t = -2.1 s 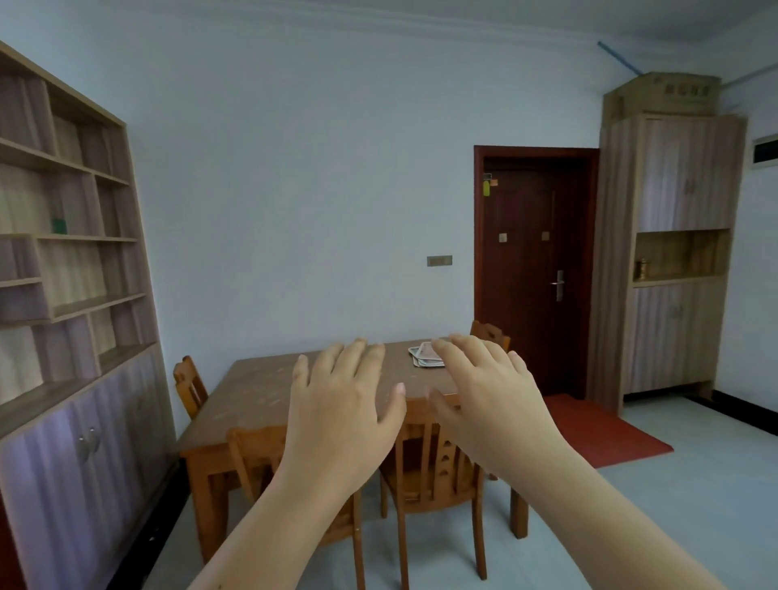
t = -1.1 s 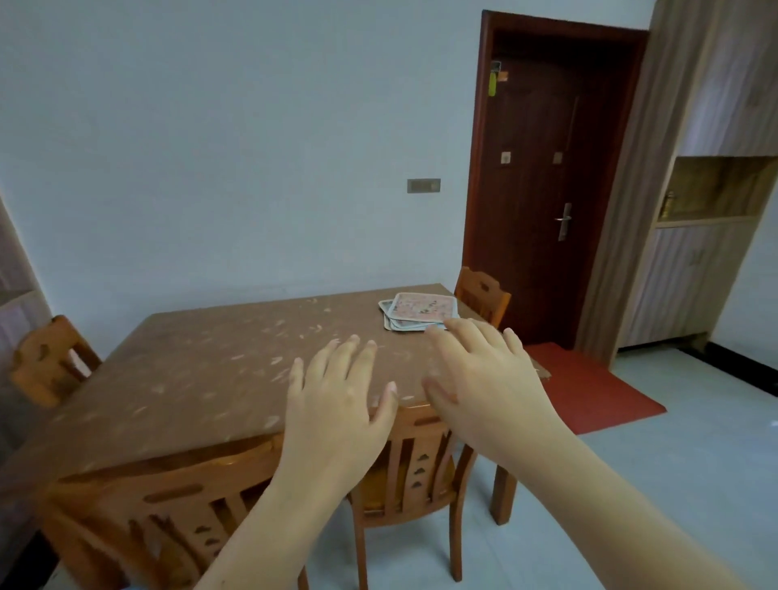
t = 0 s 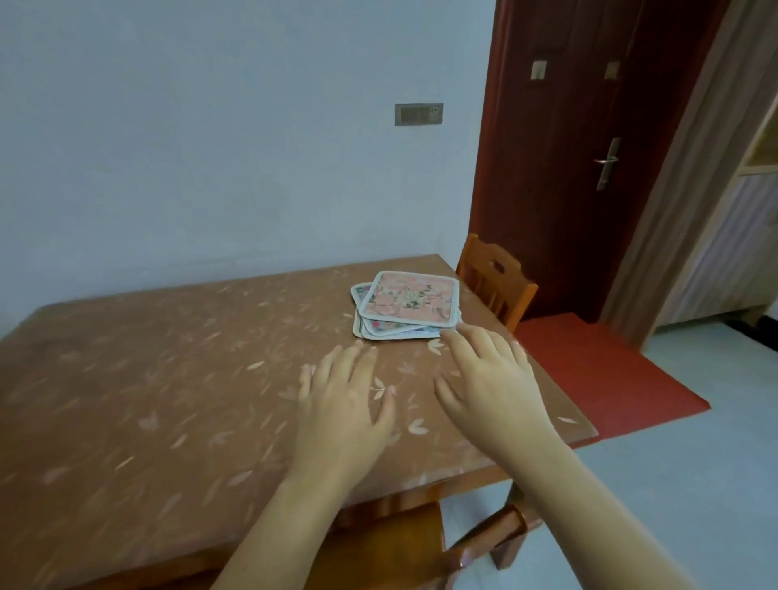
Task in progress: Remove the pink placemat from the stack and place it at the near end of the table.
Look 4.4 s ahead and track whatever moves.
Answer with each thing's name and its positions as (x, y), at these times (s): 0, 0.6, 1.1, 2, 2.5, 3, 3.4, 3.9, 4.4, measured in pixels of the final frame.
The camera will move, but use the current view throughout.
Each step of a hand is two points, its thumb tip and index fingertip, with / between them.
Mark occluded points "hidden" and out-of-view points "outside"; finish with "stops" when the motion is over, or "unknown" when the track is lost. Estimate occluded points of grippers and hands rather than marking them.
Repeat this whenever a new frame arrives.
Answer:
pink floral placemat: (411, 298) (411, 298) (411, 298) (412, 294) (412, 294) (413, 303) (407, 326) (392, 360) (362, 403)
left hand: (388, 386)/(373, 346) (400, 319)/(392, 302) (407, 319)/(403, 310) (405, 324)/(401, 320) (404, 324)/(401, 322) (405, 339)/(406, 335) (407, 374)/(407, 368) (406, 418)/(402, 412) (371, 470)/(372, 467)
right hand: (436, 370)/(442, 331) (440, 319)/(444, 298) (441, 320)/(440, 308) (427, 328)/(428, 322) (431, 324)/(429, 321) (436, 338)/(433, 334) (440, 367)/(438, 361) (438, 403)/(435, 400) (416, 460)/(410, 457)

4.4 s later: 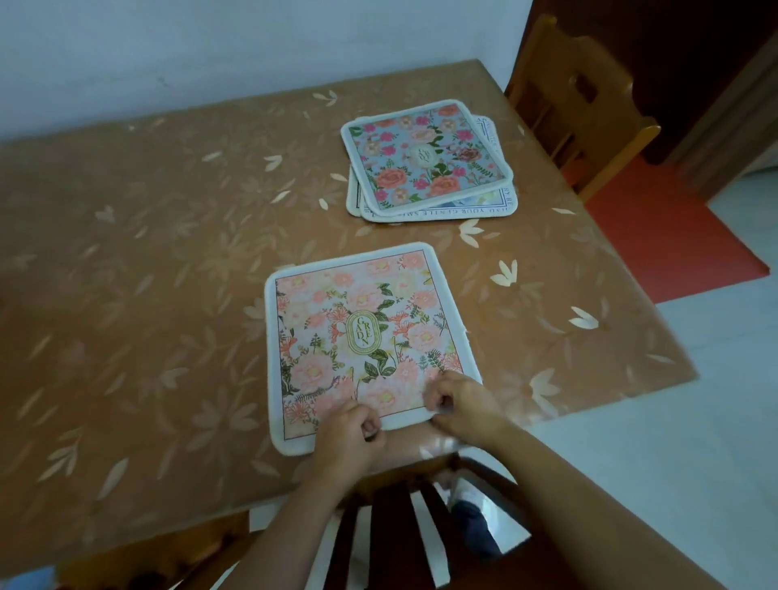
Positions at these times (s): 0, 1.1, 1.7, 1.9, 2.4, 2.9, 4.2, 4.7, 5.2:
left hand: (379, 431)/(380, 429) (336, 444)/(336, 436) (326, 450)/(331, 443) (326, 449)/(331, 443) (328, 447)/(328, 440) (328, 445)/(327, 440) (327, 444)/(329, 440) (327, 446)/(327, 442) (336, 418)/(330, 399)
right hand: (440, 416)/(433, 412) (431, 424)/(429, 415) (446, 410)/(442, 402) (448, 416)/(445, 407) (451, 420)/(448, 410) (451, 418)/(449, 409) (451, 418)/(451, 406) (450, 419)/(449, 409) (452, 402)/(454, 377)

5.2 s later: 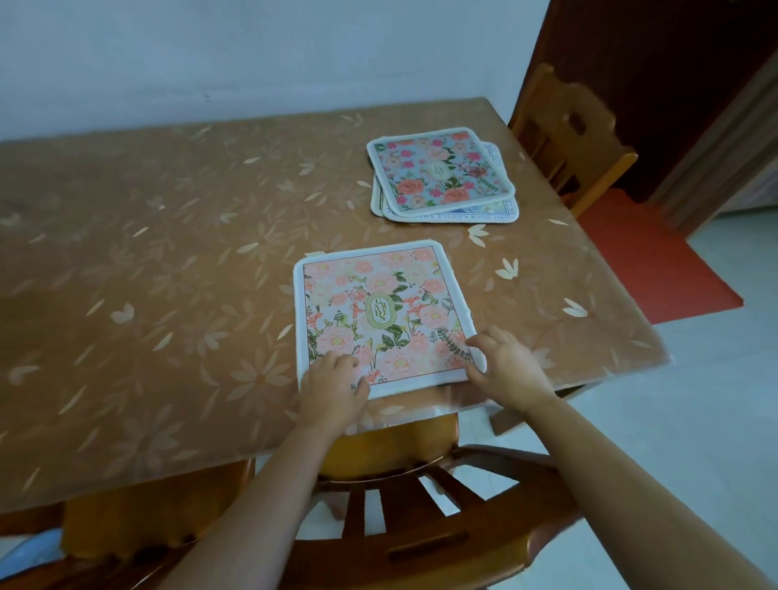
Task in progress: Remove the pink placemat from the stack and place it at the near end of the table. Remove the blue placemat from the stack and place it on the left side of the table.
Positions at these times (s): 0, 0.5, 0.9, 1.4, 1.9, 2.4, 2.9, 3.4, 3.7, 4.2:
blue placemat with pink roses: (439, 170) (439, 170) (439, 170) (439, 170) (439, 170) (439, 170) (440, 171) (441, 168) (439, 175) (428, 218)
left hand: (363, 371)/(358, 358) (463, 363)/(450, 328) (611, 347)/(589, 313) (553, 287)/(543, 258) (486, 232)/(474, 220) (458, 212)/(450, 202) (454, 211)/(448, 203) (451, 210)/(452, 204) (452, 217)/(452, 210) (445, 254)/(440, 254)
right hand: (464, 359)/(465, 341) (519, 352)/(521, 319) (653, 328)/(650, 295) (605, 274)/(600, 243) (517, 220)/(513, 200) (476, 210)/(473, 196) (469, 211)/(468, 195) (471, 207)/(473, 201) (476, 210)/(475, 206) (467, 250)/(465, 248)

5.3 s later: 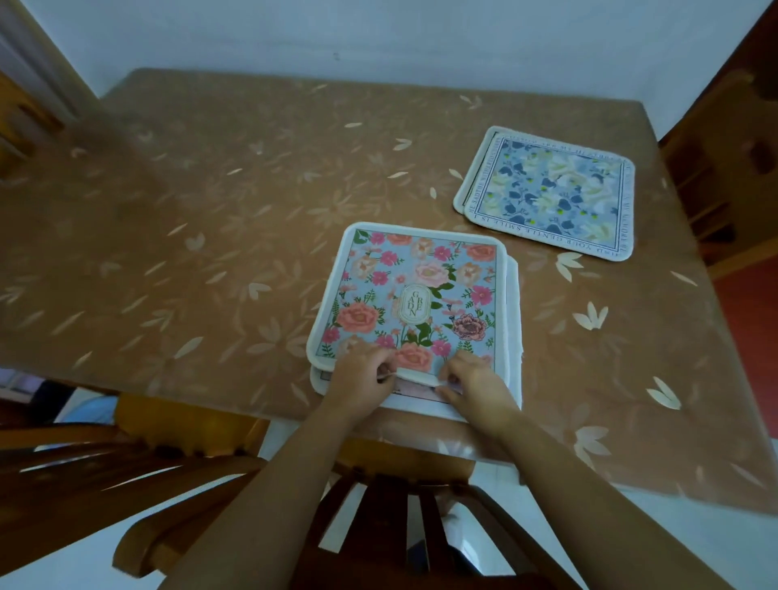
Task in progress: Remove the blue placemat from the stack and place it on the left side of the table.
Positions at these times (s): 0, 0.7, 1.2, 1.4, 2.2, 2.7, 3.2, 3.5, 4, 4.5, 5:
blue placemat with pink roses: (415, 303) (340, 303) (229, 291) (192, 291) (126, 268) (131, 268) (125, 273) stops
left hand: (391, 373)/(391, 369) (297, 369)/(296, 365) (191, 355)/(188, 353) (162, 359)/(158, 355) (77, 331)/(74, 328) (65, 331)/(61, 328) (61, 339)/(59, 337) (51, 341)/(49, 338) (39, 339)/(37, 339) stops
right hand: (439, 385)/(444, 377) (337, 383)/(349, 379) (234, 362)/(244, 359) (206, 357)/(216, 353) (110, 338)/(127, 335) (118, 343)/(135, 338) (123, 349)/(132, 345) (122, 350)/(133, 345) (128, 349)/(140, 344) stops

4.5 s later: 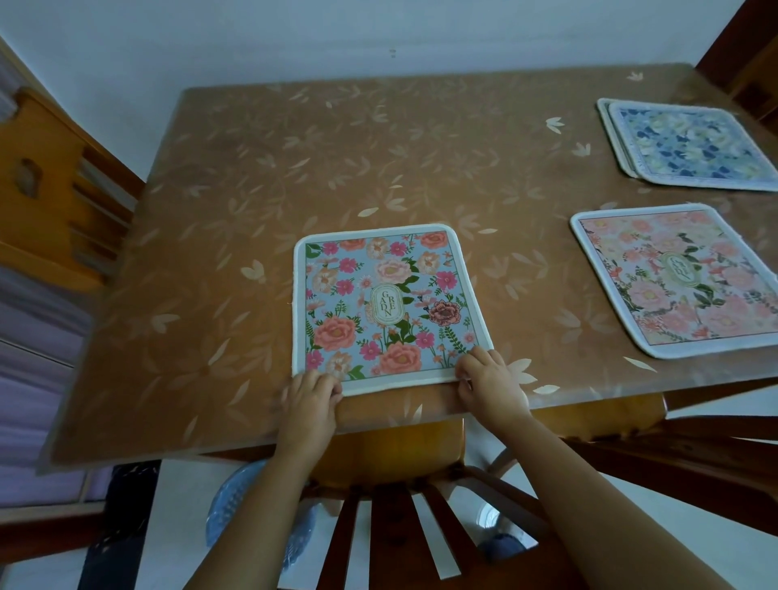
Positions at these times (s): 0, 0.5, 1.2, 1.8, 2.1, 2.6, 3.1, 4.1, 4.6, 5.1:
blue placemat with pink roses: (388, 304) (388, 303) (389, 304) (368, 294) stops
left hand: (337, 394)/(337, 395) (338, 394)/(335, 392) (343, 398)/(334, 395) (377, 400)/(367, 391) (466, 392)/(458, 378) (649, 377)/(634, 362) (723, 353)/(705, 338) outside/(774, 317) outside outside
right hand: (460, 375)/(458, 369) (459, 377)/(459, 371) (457, 380)/(459, 375) (481, 365)/(483, 353) (547, 365)/(548, 348) (682, 338)/(675, 323) outside outside outside outside

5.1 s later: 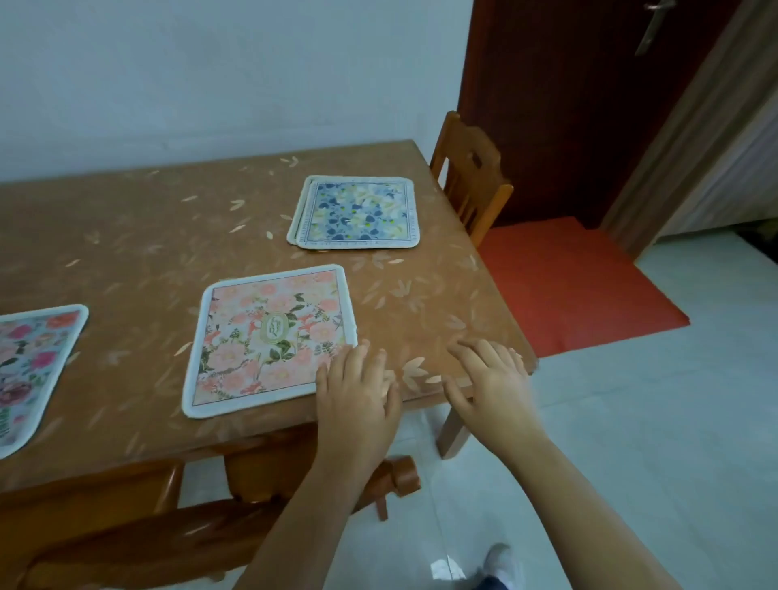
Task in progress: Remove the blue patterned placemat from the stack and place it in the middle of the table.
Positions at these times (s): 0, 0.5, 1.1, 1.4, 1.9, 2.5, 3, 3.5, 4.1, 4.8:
blue patterned placemat with lettered border: (360, 210) (360, 210) (360, 210) (360, 210) (360, 210) (359, 212) (378, 225) (388, 246) (323, 311) (224, 353)
left hand: (390, 384)/(379, 357) (557, 302)/(534, 292) (468, 244)/(452, 243) (428, 236)/(416, 232) (403, 255)/(394, 245) (399, 242)/(396, 244) (408, 253)/(407, 247) (411, 267)/(413, 265) (336, 343)/(337, 344) (157, 397)/(155, 395)
right hand: (446, 382)/(451, 353) (615, 293)/(612, 270) (511, 236)/(507, 222) (457, 224)/(452, 214) (418, 245)/(411, 233) (410, 242)/(407, 240) (428, 240)/(425, 240) (441, 262)/(439, 262) (374, 344)/(372, 344) (184, 391)/(191, 394)

